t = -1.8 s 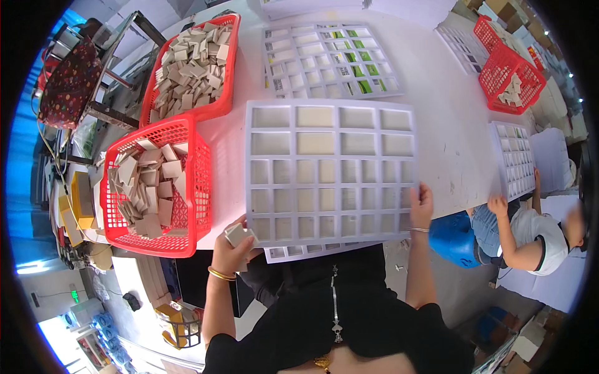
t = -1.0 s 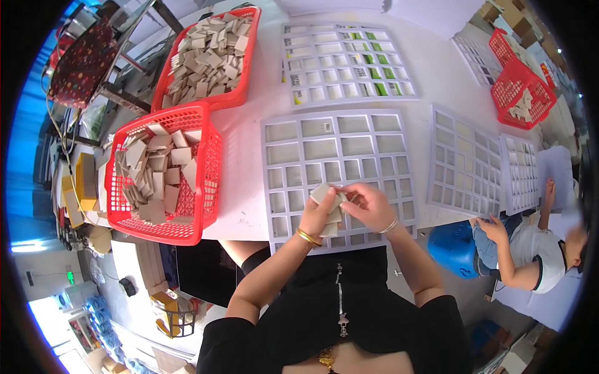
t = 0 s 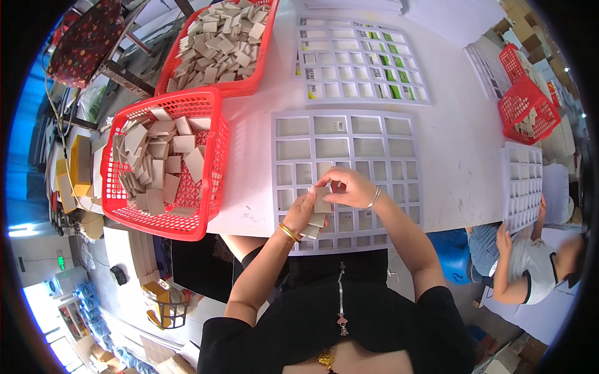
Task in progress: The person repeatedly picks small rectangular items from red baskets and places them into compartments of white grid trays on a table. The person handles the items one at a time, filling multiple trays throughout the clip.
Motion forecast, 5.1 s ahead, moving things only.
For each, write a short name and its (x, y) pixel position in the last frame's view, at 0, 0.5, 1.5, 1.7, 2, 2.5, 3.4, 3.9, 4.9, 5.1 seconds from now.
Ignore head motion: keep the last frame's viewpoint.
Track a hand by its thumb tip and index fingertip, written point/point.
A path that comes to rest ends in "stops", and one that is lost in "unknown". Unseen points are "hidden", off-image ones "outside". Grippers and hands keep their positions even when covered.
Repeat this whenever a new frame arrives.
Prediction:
small beige tile: hidden (331, 174) (341, 172) stops
small beige tile: hidden hidden hidden hidden hidden (355, 189) (344, 197) stops
large beige tile: hidden hidden hidden hidden hidden hidden (154, 129) (338, 164) (335, 124) (330, 126)
left hand: (312, 185)/(329, 196) (320, 180)/(318, 179) (317, 194)/(320, 189) (311, 204)/(318, 200) (314, 172)/(318, 169) (234, 166)/(238, 159) (151, 131)/(151, 137) (322, 168)/(323, 165) (121, 247)/(113, 238) (153, 272)/(144, 267)
right hand: (326, 200)/(321, 186) (340, 180)/(339, 164) (346, 170)/(342, 163) (344, 173)/(339, 166) (334, 185)/(333, 176) (362, 187)/(363, 180) (349, 195)/(349, 189) (345, 164)/(347, 151) (345, 127)/(348, 115) (340, 128)/(345, 118)

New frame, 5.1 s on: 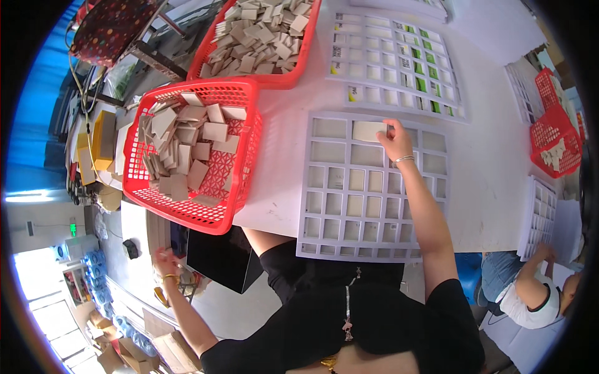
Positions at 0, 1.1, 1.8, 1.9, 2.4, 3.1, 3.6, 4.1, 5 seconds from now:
white grid tray: (376, 185) (376, 185) (376, 185) (376, 185) (376, 185) (376, 185) (427, 176) (487, 198) (487, 198)
large beige tile: hidden (207, 125) (373, 138) (375, 150) (369, 153) (367, 153) hidden hidden hidden
left hand: (169, 251)/(160, 245) (212, 130)/(205, 113) (318, 183)/(320, 162) (309, 193)/(308, 175) (308, 197)/(303, 177) (308, 193)/(301, 181) (346, 196)/(346, 179) (391, 182)/(394, 176) (303, 215)/(297, 200)
right hand: (378, 135)/(383, 124) (381, 147)/(376, 142) (394, 139)/(396, 136) (393, 146)/(396, 143) (385, 149)/(386, 145) (443, 185)/(456, 180) (489, 210)/(490, 206) (466, 206)/(474, 194) (363, 190)/(360, 186)

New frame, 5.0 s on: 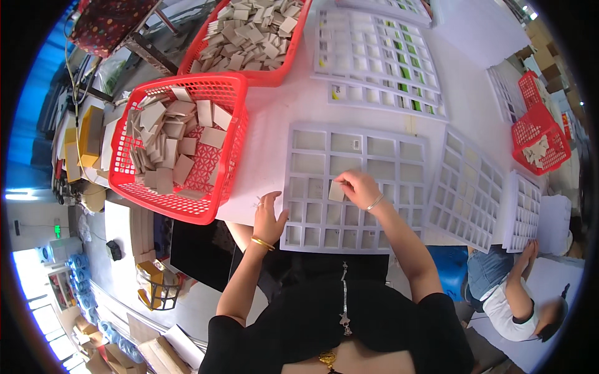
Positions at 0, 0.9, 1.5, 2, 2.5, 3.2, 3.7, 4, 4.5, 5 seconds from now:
bunch of small beige tiles: hidden hidden hidden (257, 35) (325, 159) (315, 195) (316, 195) (321, 202) (330, 214) hidden
left hand: (285, 210)/(279, 195) (278, 67)/(276, 64) (271, 79)/(271, 80) (252, 27)/(259, 26) (326, 139)/(334, 146) (310, 178)/(319, 184) (315, 184)/(317, 187) (322, 194)/(324, 190) (329, 213)/(328, 208) (330, 207)/(331, 205)
right hand: (344, 185)/(341, 181) (337, 202)/(333, 193) (335, 202)/(331, 192) (335, 197)/(332, 188) (349, 166)/(348, 154) (361, 191)/(358, 186) (357, 194)/(354, 189) (343, 205)/(344, 196) (377, 198)/(374, 188) (369, 202)/(370, 189)

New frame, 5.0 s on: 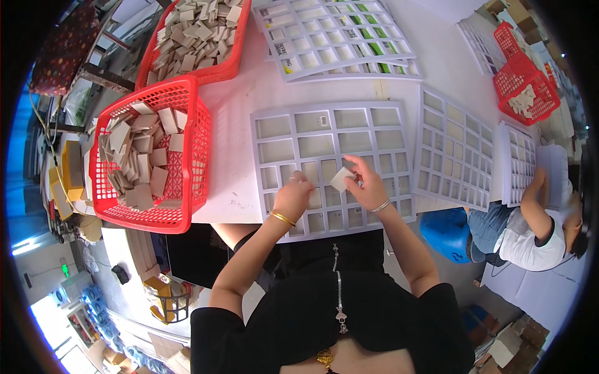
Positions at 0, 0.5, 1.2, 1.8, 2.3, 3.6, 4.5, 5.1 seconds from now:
white grid tray: (331, 169) (331, 169) (331, 169) (331, 169) (331, 169) (331, 169) (331, 169) (457, 162)
small beige tile: (342, 180) (335, 195) hidden hidden hidden (333, 195) (333, 195) hidden
large beige tile: hidden hidden hidden hidden (218, 123) (318, 120) (315, 123) hidden
left hand: (310, 189)/(311, 186) (256, 198)/(252, 206) (204, 189)/(193, 163) (184, 152)/(189, 134) (219, 152)/(204, 115) (308, 176)/(306, 163) (266, 201)/(250, 182) (383, 160)/(381, 141)
right hand: (349, 177)/(347, 163) (340, 193)/(333, 188) (342, 197)/(337, 196) (340, 198)/(335, 195) (309, 185)/(311, 143) (331, 117)/(334, 109) (410, 158)/(429, 147) (510, 155)/(530, 158)

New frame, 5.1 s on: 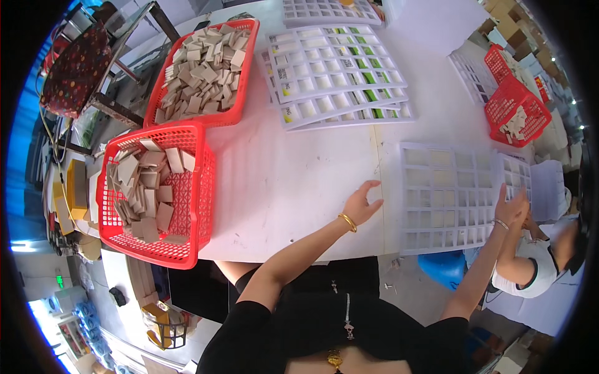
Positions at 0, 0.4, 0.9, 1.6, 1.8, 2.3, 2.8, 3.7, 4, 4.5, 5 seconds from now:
white grid tray: (449, 198) (467, 199) stops
stack of white grid trays with green print: (337, 75) (337, 75) (336, 77) (327, 178) (326, 191) (320, 190) stops
small beige tile: hidden hidden hidden hidden hidden (295, 249) (310, 181) (299, 181) stops
large beige tile: hidden hidden hidden hidden hidden hidden hidden hidden hidden (189, 196) (337, 149)
large beige tile: hidden hidden hidden hidden hidden hidden hidden hidden hidden (188, 200) (294, 151)
left hand: (377, 203)/(375, 184) (260, 135)/(251, 130) (267, 100)/(266, 93) (247, 218)/(247, 205) (230, 230)/(231, 219) (285, 224)/(282, 213) (239, 231)/(228, 222) (153, 191)/(126, 200) (153, 198)/(133, 195) (202, 218)/(181, 188) (287, 170)/(285, 149)
right hand: (502, 185)/(521, 184) (427, 136)/(435, 131) (411, 90)/(401, 95) (420, 200)/(410, 198) (415, 210)/(418, 203) (299, 259)/(293, 236) (312, 184)/(313, 170) (320, 187)/(319, 178) (337, 193)/(338, 185) (300, 215)/(299, 187) (342, 156)/(349, 137)

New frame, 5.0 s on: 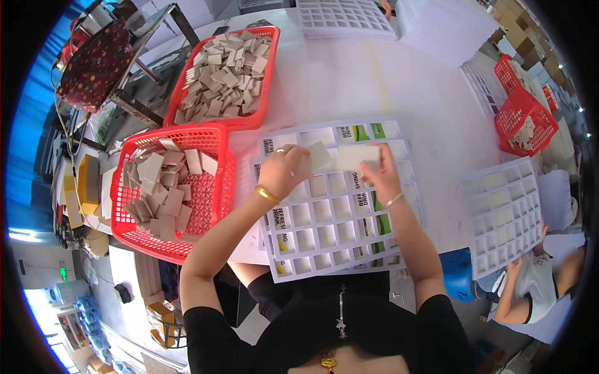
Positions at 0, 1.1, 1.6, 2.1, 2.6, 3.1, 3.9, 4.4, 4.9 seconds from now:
large beige tile: (358, 157) (319, 139) stops
bunch of small beige tiles: hidden hidden hidden hidden (233, 76) (306, 139) (305, 206) (303, 216) (283, 217)
small beige tile: hidden hidden hidden hidden hidden (320, 116) (338, 184) stops
left hand: (308, 176)/(307, 155) (310, 185)/(321, 175) (286, 136)/(291, 132) (254, 101)/(252, 77) (234, 83)/(231, 71) (299, 145)/(306, 126) (301, 215)/(300, 198) (312, 218)/(307, 209) (284, 219)/(281, 211)
right hand: (360, 163)/(368, 146) (328, 136)/(327, 131) (332, 153)/(325, 147) (329, 159)/(321, 150) (326, 155)/(320, 147) (328, 119)/(327, 109) (336, 181)/(333, 171) (325, 205)/(326, 201) (328, 210)/(327, 204)

